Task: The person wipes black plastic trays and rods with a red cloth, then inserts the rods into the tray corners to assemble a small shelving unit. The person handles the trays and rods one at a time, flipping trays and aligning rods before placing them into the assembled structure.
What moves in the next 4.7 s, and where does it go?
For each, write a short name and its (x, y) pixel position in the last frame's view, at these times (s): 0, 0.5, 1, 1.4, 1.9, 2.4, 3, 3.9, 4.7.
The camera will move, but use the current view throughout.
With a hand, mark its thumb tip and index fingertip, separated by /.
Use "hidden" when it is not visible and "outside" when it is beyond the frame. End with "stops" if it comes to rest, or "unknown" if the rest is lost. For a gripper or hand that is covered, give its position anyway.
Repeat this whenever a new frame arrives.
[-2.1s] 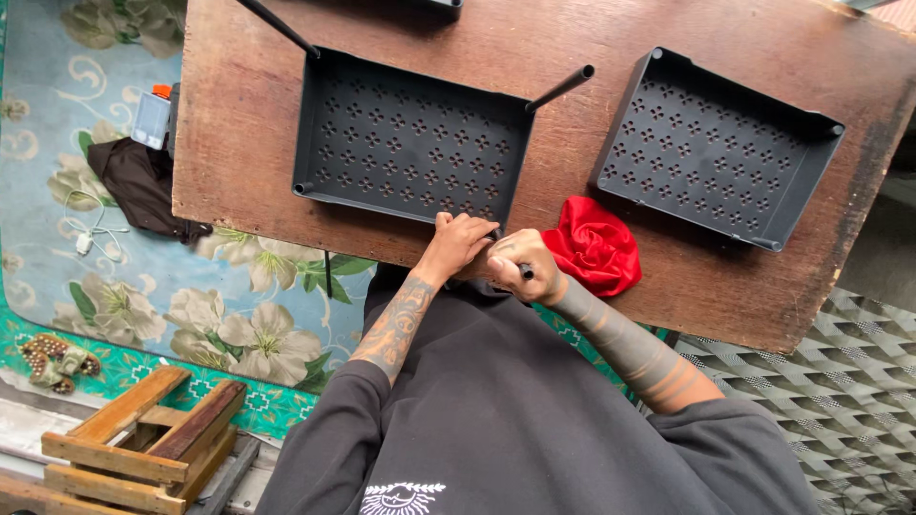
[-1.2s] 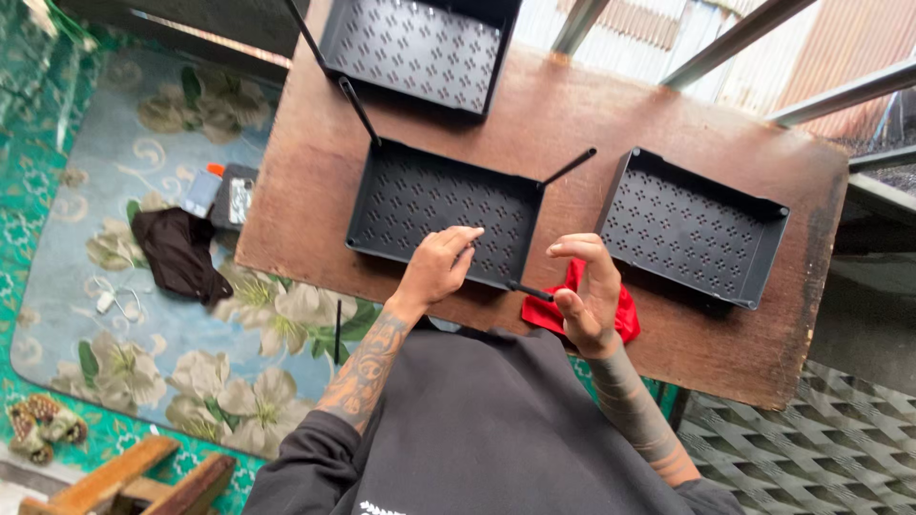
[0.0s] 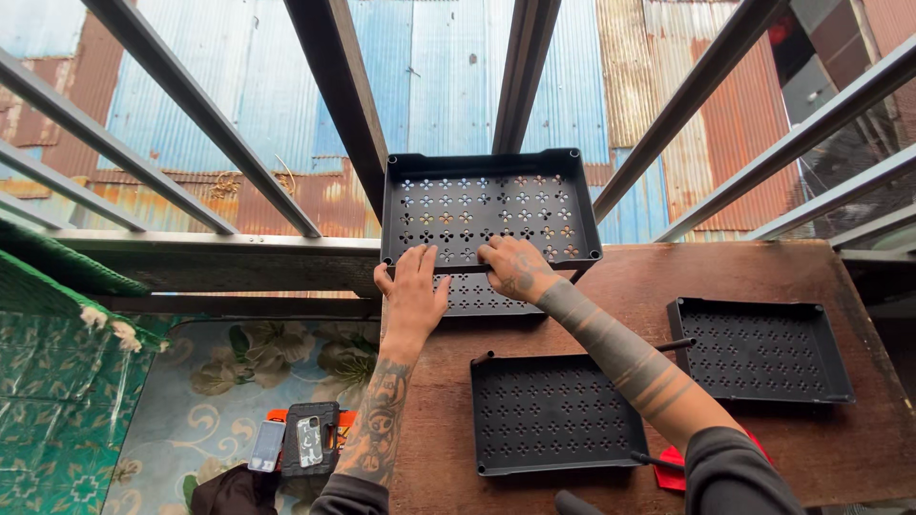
black plastic rod: hidden hidden (465, 207) (554, 273) (777, 389) (748, 370) (739, 386) (633, 398) (633, 297)
red cloth: (673, 469) (673, 469) (673, 469) (673, 469) (673, 469) (665, 430) (689, 403) (700, 337) (587, 358)
left hand: (447, 280)/(431, 250) (457, 253)/(443, 230) (456, 245)/(442, 209) (539, 285)/(539, 256) (751, 424)/(756, 392) (729, 423)/(723, 389) (698, 446)/(714, 427) (620, 422)/(623, 400) (577, 392)/(586, 404)
right hand: (490, 274)/(482, 262) (487, 217)/(482, 196) (491, 206)/(489, 204) (556, 279)/(550, 266) (740, 424)/(764, 400) (655, 452)/(656, 428) (724, 415)/(722, 373) (722, 342)/(689, 311) (637, 339)/(619, 316)

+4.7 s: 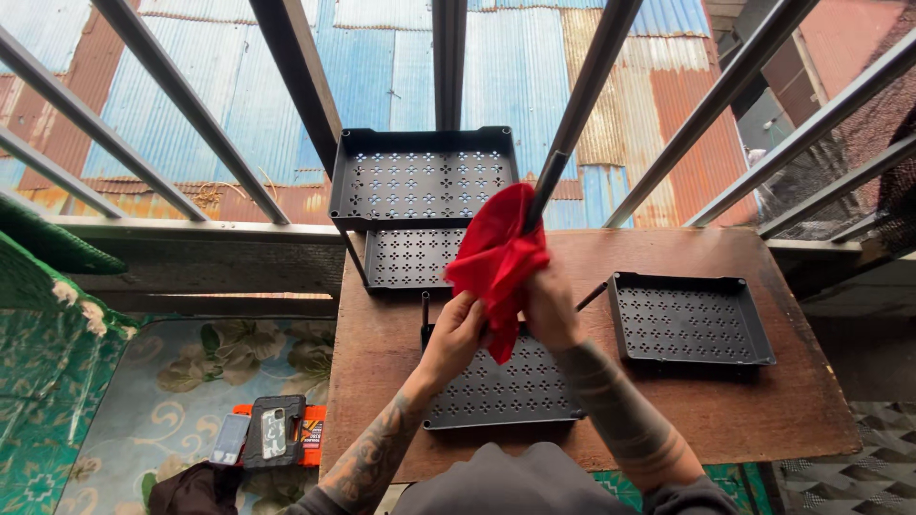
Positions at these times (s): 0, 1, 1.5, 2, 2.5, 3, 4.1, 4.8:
black plastic rod: (535, 212) (507, 207) (496, 287) (497, 199) (441, 280) (409, 276) (562, 255) (549, 271)
red cloth: (499, 262) (473, 254) (512, 197) (460, 253) (459, 342) (469, 379) (560, 242) (575, 230)
left hand: (495, 296)/(505, 308) (476, 292)/(494, 308) (478, 302)/(492, 316) (471, 299)/(487, 311) (418, 231)/(443, 224) (402, 216)/(442, 212) (464, 289)/(465, 280) (501, 328)/(501, 314)
right hand: (541, 246)/(527, 230) (515, 230)/(503, 235) (531, 207)/(520, 204) (488, 255)/(488, 241) (468, 334)/(455, 322) (462, 343)/(445, 326) (595, 236)/(592, 216) (601, 221)/(590, 201)

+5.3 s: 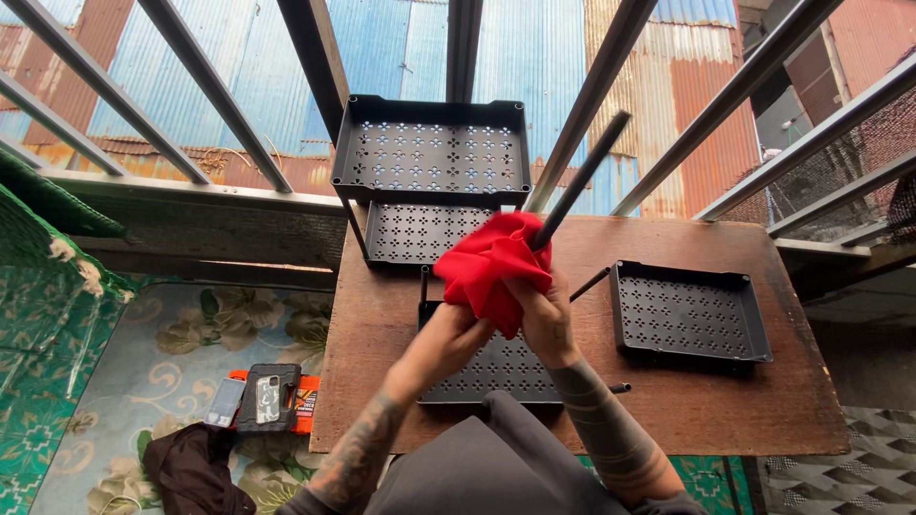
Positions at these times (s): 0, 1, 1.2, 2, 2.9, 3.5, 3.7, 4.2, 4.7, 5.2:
black plastic rod: (555, 217) (510, 299) (531, 306) (579, 273) (521, 322) (549, 346) (552, 358) (442, 361) (420, 361) (427, 385)
red cloth: (494, 267) (596, 293) (583, 254) (570, 258) (612, 389) (631, 379) (624, 365) stops
left hand: (495, 315)/(500, 319) (425, 312)/(434, 308) (493, 336)/(499, 339) (524, 339)/(527, 355) (456, 280)/(470, 271) (530, 343)/(529, 327) (545, 360)/(545, 345) (429, 391)/(415, 351) (403, 394)/(401, 359) (416, 389)/(420, 373)
right hand: (519, 274)/(515, 244) (613, 286)/(606, 270) (626, 254)/(611, 246) (610, 261)/(590, 247) (628, 395)/(612, 386) (639, 378)/(645, 351) (688, 361)/(692, 358) (441, 371)/(443, 363) (406, 369)/(405, 361) (417, 387)/(414, 376)

